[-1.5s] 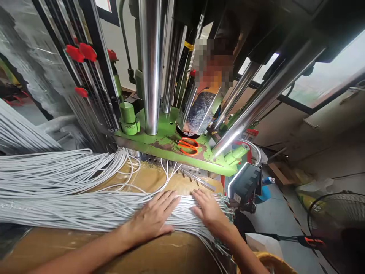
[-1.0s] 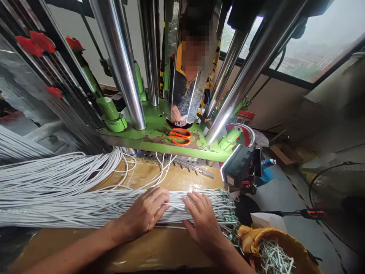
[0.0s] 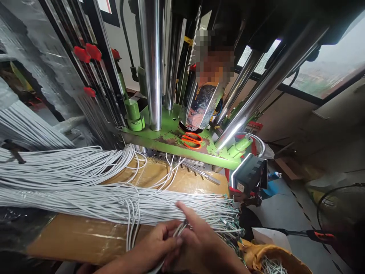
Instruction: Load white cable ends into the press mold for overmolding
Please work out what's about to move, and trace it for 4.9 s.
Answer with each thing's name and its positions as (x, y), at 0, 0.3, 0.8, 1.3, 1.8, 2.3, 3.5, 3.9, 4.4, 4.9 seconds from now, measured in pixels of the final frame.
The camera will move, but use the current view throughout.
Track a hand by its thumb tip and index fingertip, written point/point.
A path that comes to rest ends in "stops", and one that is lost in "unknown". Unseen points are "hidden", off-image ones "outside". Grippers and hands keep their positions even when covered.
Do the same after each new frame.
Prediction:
metal jig bar with pegs: (201, 174) (197, 168) (196, 178) (190, 188) stops
small bunch of white cables: (174, 236) (166, 222) (164, 216) (174, 222) (173, 222) (165, 212) (168, 213) (167, 214) (166, 204) (166, 205)
left hand: (183, 235)/(185, 241) (180, 215)/(177, 228) (179, 209)/(180, 211) (180, 218)/(193, 219) (182, 218)/(194, 216) (181, 200)/(178, 196) (182, 203)/(190, 201) (184, 199)/(189, 192) (182, 190)/(187, 188) (180, 190)/(188, 190)
right hand: (189, 226)/(185, 200) (210, 180)/(205, 173) (210, 194)/(203, 189) (196, 211)/(194, 194) (196, 211)/(194, 192) (191, 215)/(193, 195) stops

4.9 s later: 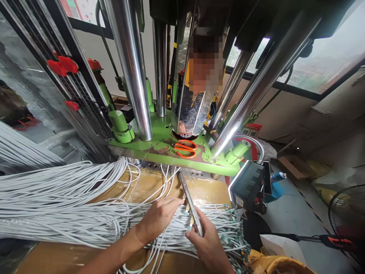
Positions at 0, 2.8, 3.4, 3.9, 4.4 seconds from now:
metal jig bar with pegs: (190, 202) (198, 207) stops
metal jig bar with pegs: hidden hidden hidden (184, 160) (189, 181)
small bunch of white cables: (166, 183) (171, 177) (165, 172) (151, 173) (149, 200)
small bunch of white cables: (161, 222) (174, 212) stops
left hand: (176, 205)/(185, 204) (179, 173)/(180, 169) (174, 165)/(174, 167) (163, 162)/(165, 166) (166, 190)/(165, 197)

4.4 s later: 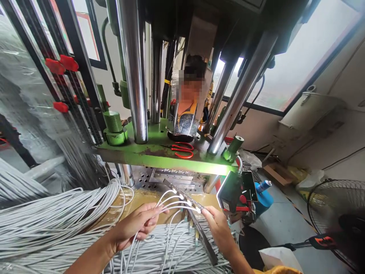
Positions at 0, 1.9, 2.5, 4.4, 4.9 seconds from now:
metal jig bar with pegs: (201, 234) (201, 234) (193, 216) hidden hidden
metal jig bar with pegs: (184, 196) (195, 211) (194, 204) stops
small bunch of white cables: (147, 219) hidden (115, 192) stops
small bunch of white cables: (172, 236) (172, 236) (168, 240) (171, 199) (170, 201)
right hand: (204, 209)/(201, 218) (208, 239)/(208, 232) (208, 247)/(202, 227) (185, 174)/(186, 172) unknown

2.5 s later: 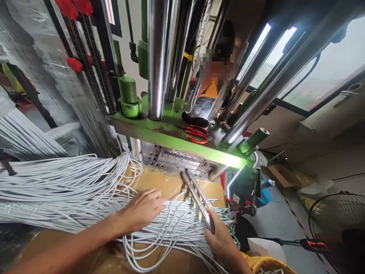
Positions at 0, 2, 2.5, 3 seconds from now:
small bunch of white cables: (170, 215) (176, 180) stops
left hand: (165, 201)/(165, 204) (173, 153)/(170, 156) stops
right hand: (207, 229)/(203, 211) (192, 159)/(194, 158) unknown

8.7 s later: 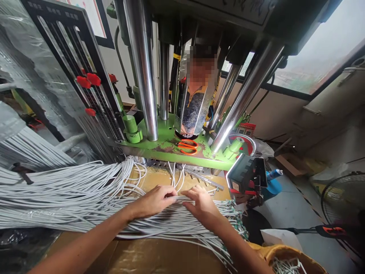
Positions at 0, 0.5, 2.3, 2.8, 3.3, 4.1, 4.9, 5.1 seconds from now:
metal jig bar with pegs: (204, 180) (204, 180) hidden hidden (201, 196) (196, 194) stops
small bunch of white cables: (179, 198) (177, 199) hidden hidden (182, 220) (177, 226) (173, 216) (170, 216)
left hand: (178, 197)/(175, 203) (174, 209)/(182, 205) unknown
right hand: (184, 202)/(180, 196) (185, 199)/(182, 204) unknown

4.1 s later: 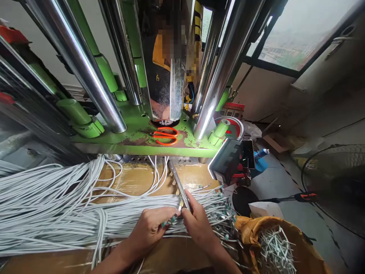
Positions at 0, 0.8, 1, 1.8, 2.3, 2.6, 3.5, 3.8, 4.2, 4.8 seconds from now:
small bunch of white cables: (159, 226) (153, 215) (150, 217) (151, 213) (149, 213) (149, 214) (147, 216) (147, 216) (147, 218) (149, 213)
left hand: (169, 220)/(181, 217) (165, 198)/(166, 196) (168, 200)/(173, 198) (164, 191)/(166, 188) (167, 190)/(173, 191) (167, 189)/(174, 191) (166, 190)/(172, 191) (165, 189)/(172, 190) (164, 190)/(172, 191) (167, 189)/(173, 187)
right hand: (185, 209)/(182, 189) (177, 212)/(184, 190) stops

